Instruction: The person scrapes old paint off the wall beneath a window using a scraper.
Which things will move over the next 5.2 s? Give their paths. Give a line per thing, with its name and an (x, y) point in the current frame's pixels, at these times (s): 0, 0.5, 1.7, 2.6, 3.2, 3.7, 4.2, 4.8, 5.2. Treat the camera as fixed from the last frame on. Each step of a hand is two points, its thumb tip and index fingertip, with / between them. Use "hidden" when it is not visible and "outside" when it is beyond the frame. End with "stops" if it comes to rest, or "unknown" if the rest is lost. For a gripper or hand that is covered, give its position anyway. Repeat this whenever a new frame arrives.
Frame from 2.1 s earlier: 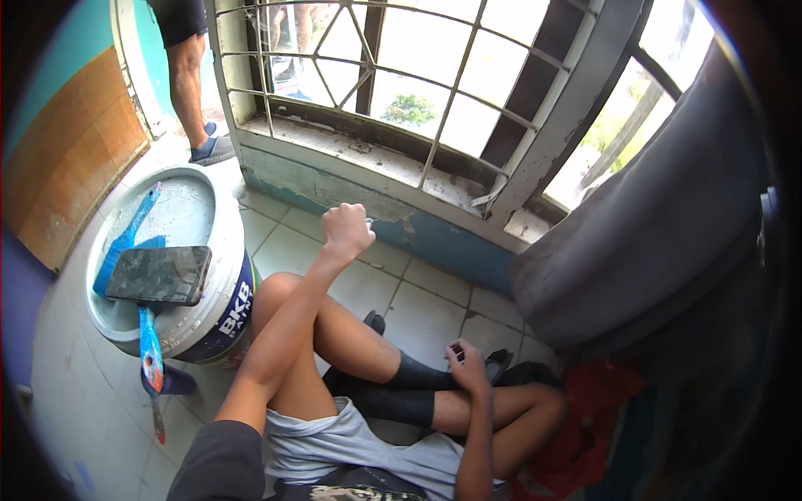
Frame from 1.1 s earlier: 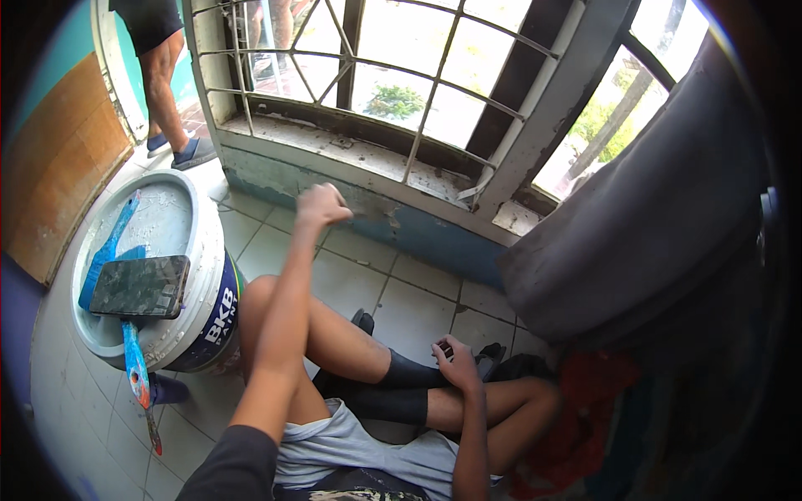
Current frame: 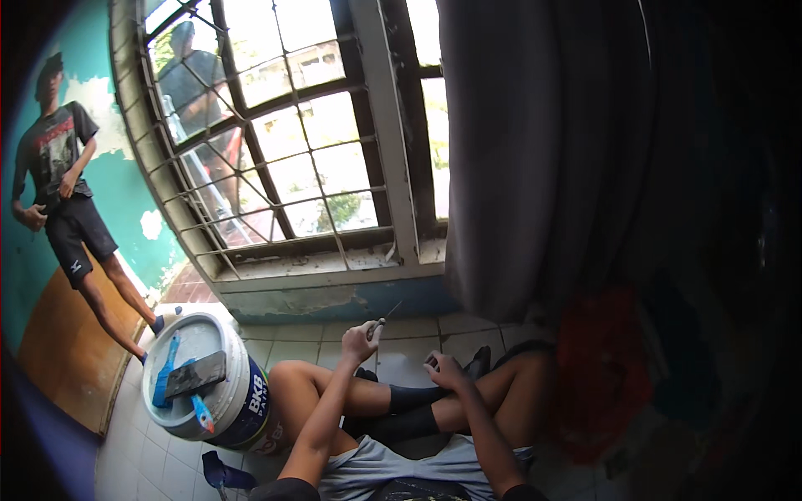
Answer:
metal paint scraper: (381, 322) (259, 261) (380, 338) (363, 316) (353, 315) (372, 319) (371, 327) (367, 341) (357, 335)
left hand: (381, 329)/(377, 327) (249, 278)/(270, 290) (368, 327)/(385, 329) (369, 316)/(367, 312) (351, 314)/(352, 309) (362, 313)/(373, 316) (361, 316)/(372, 320) (360, 329)/(370, 337) (363, 342)/(349, 333)
right hand: (426, 367)/(430, 363) (418, 343)/(425, 333) (454, 352)/(459, 346) (452, 362)/(456, 356) (449, 362)/(451, 357) (450, 360)/(453, 359) (455, 364)/(457, 363) (451, 361)/(453, 362) (446, 363)/(450, 363)

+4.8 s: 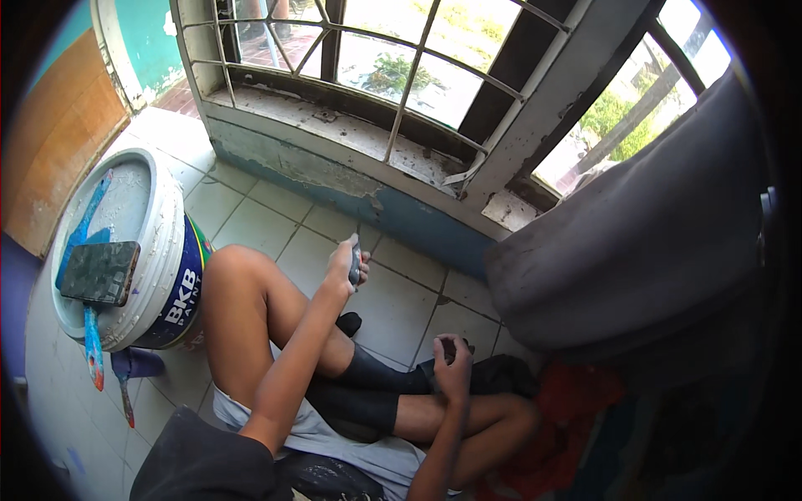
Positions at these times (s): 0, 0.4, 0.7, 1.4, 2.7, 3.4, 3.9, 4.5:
metal paint scraper: (355, 254) (348, 245) (343, 202) (343, 194) (334, 195) (333, 208) (332, 202) (335, 212)
left hand: (353, 234)/(361, 251) (351, 259)/(339, 235) (337, 210)/(336, 199) (329, 198)/(325, 196) (324, 200)/(325, 191) (324, 213)/(326, 205) (323, 213)/(324, 201) (326, 218)/(327, 209)
right hand: (438, 340)/(439, 339) (432, 340)/(436, 341) (431, 343)/(433, 344) (431, 341)/(432, 343) (514, 357)/(459, 340) (529, 359)/(495, 318) (526, 362)/(490, 321) (520, 359)/(482, 319)

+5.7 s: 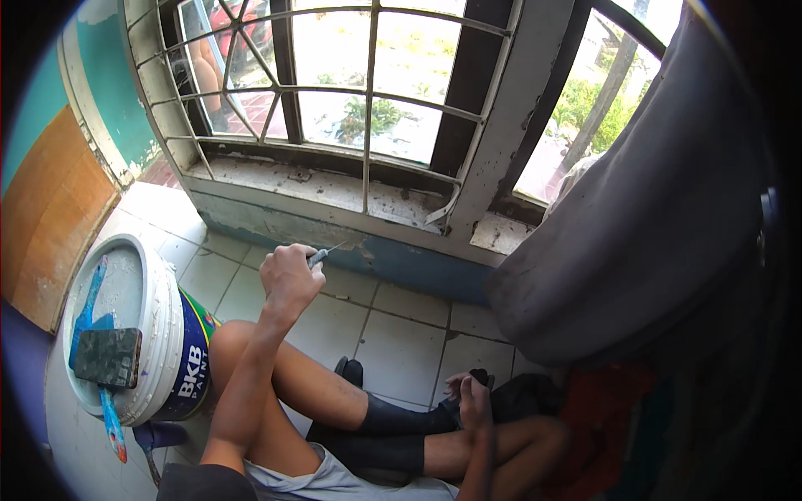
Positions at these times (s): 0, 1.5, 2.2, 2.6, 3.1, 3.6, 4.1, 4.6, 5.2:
right hand: (467, 376)/(451, 383) (505, 376)/(454, 368) (530, 377)/(453, 374) (535, 381)/(458, 380) (462, 377)/(450, 385) (464, 380)/(453, 386) (467, 376)/(456, 382) (467, 384)/(456, 391) (463, 377)/(452, 383)

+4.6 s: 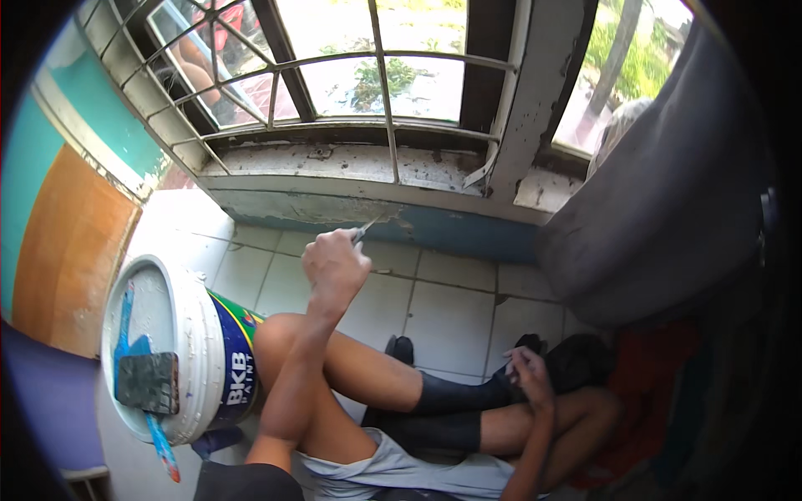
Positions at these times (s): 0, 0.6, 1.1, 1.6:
left hand: (359, 249)/(356, 233) (347, 246)/(349, 236) (348, 248)/(346, 240) (363, 262)/(354, 254)
right hand: (514, 351)/(503, 358) (510, 344)/(499, 351) (500, 343)/(495, 347) (489, 340)/(489, 334)

